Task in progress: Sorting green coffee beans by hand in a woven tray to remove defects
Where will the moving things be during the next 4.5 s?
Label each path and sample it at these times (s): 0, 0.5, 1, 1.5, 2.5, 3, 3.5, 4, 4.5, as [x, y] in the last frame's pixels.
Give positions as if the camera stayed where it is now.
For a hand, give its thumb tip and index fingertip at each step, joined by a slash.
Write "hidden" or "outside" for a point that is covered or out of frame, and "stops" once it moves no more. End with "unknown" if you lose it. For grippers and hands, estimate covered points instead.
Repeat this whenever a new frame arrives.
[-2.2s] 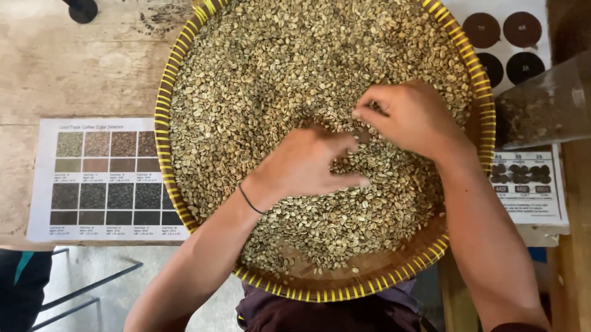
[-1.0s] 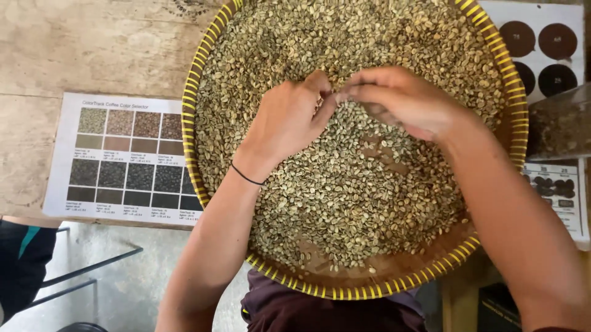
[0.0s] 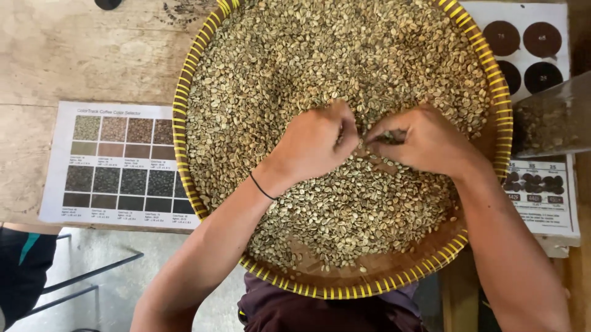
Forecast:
handful of defective coffee beans: [339, 136] [310, 106] hidden hidden [301, 100] hidden hidden hidden hidden
left hand: [352, 132]/[349, 137] [314, 81]/[324, 91] [307, 96]/[328, 90] [328, 129]/[327, 133] [300, 77]/[309, 78] [301, 81]/[314, 86] [329, 142]/[337, 137] [331, 117]/[331, 120] [319, 113]/[337, 118]
right hand: [372, 148]/[370, 144] [353, 134]/[345, 129] [377, 118]/[367, 115] [370, 115]/[356, 114] [375, 109]/[363, 100] [371, 113]/[362, 105] [372, 132]/[358, 116] [354, 144]/[346, 140] [372, 137]/[358, 142]

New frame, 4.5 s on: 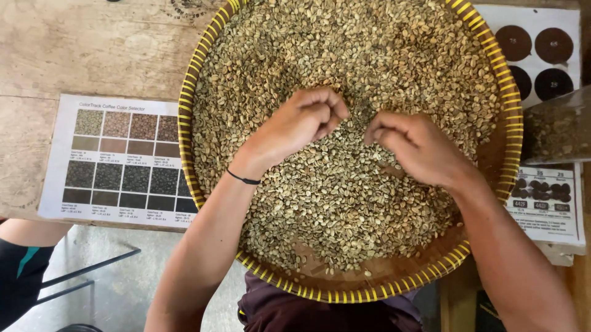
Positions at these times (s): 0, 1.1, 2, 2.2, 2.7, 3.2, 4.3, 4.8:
handful of defective coffee beans: hidden [332, 125] [334, 143] hidden hidden hidden hidden hidden
left hand: [327, 114]/[346, 120] [350, 134]/[349, 142] [349, 159]/[351, 152] [358, 176]/[356, 164] [367, 147]/[373, 143] [375, 156]/[371, 158] [334, 108]/[343, 103] [349, 134]/[349, 137]
right hand: [380, 140]/[366, 145] [390, 120]/[385, 124] [376, 139]/[369, 142] [390, 115]/[388, 127] [420, 100]/[408, 103] [427, 96]/[417, 96] [392, 122]/[383, 102] [407, 115]/[402, 89]

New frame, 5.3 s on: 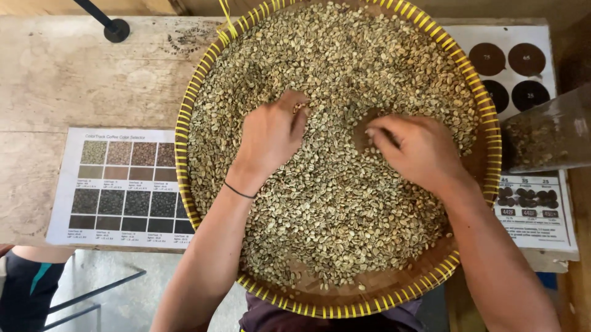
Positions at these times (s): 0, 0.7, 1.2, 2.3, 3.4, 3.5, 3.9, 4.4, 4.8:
handful of defective coffee beans: [297, 108] hidden hidden [370, 141] hidden hidden hidden hidden hidden
left hand: [302, 113]/[308, 105] [339, 141]/[346, 137] [316, 143]/[320, 142] [362, 103]/[369, 111] [355, 166]/[383, 126] [347, 166]/[372, 132] [380, 212]/[400, 197] [383, 227]/[404, 194] [325, 119]/[353, 101]
right hand: [375, 133]/[370, 128] [371, 145]/[364, 128] [384, 136]/[380, 131] [379, 114]/[367, 118] [508, 131]/[506, 185] outside/[582, 130] outside/[588, 109] [466, 125]/[447, 108] [417, 92]/[397, 64]

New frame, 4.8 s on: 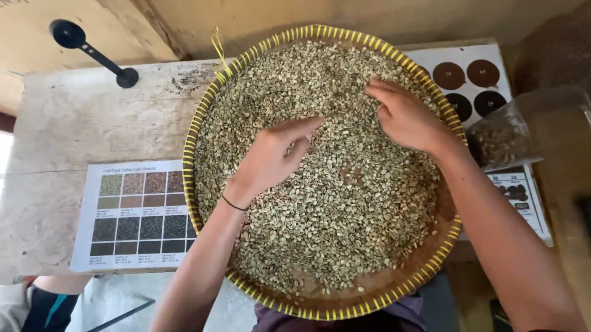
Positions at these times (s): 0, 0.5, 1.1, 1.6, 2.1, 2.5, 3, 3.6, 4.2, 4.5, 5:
left hand: [307, 139]/[328, 122] [267, 133]/[284, 105] [267, 147]/[290, 124] [307, 148]/[318, 137] [317, 142]/[321, 138] [300, 133]/[308, 125] [317, 134]/[309, 103] [375, 193]/[382, 153] [288, 132]/[290, 105] [278, 120]/[278, 97] [275, 120]/[269, 93]
right hand: [383, 109]/[363, 88] [319, 173]/[290, 149] [333, 219]/[311, 204] [341, 148]/[339, 146] [333, 140]/[333, 134] [336, 145]/[340, 139] [359, 113]/[355, 106] [358, 106]/[368, 103] [348, 125]/[352, 122] [337, 138]/[340, 141] [356, 107]/[355, 109]

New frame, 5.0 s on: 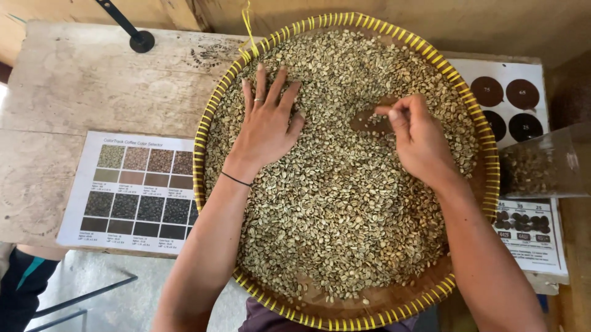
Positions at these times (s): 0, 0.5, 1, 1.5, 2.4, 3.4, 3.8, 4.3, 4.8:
left hand: [302, 115]/[298, 84] [346, 154]/[327, 116] [368, 177]/[378, 117] [283, 160]/[236, 133] [392, 141]/[348, 107] [407, 241]/[422, 196] [392, 182]/[408, 146] [357, 146]/[371, 114] [325, 160]/[337, 129]
right hand: [393, 114]/[390, 115] [398, 104]/[400, 109] [393, 105]/[400, 106] [402, 104]/[410, 108] [397, 107]/[409, 111] [413, 103]/[423, 109] [405, 109]/[411, 112] [385, 129]/[394, 128] [387, 129]/[393, 127]

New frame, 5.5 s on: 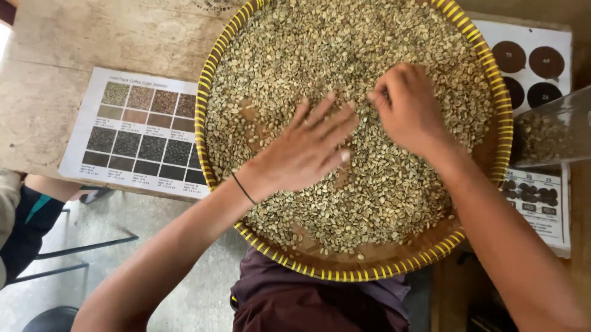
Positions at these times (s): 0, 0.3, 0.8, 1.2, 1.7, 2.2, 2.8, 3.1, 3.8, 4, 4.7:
left hand: [353, 156]/[362, 117] [328, 133]/[336, 94] [353, 197]/[374, 161] [331, 146]/[347, 109] [336, 197]/[329, 129] [349, 191]/[345, 133] [345, 215]/[352, 164] [332, 232]/[348, 185] [330, 133]/[341, 102] [333, 134]/[345, 115] [343, 153]/[350, 151]
right hand: [371, 92]/[380, 95] [372, 112]/[371, 116] [382, 110]/[385, 109] [403, 121]/[403, 115] [362, 202]/[371, 130] [348, 171]/[351, 121] [360, 170]/[353, 122] [371, 170]/[361, 122] [360, 164]/[364, 115] [373, 146]/[368, 136] [360, 148]/[360, 141]

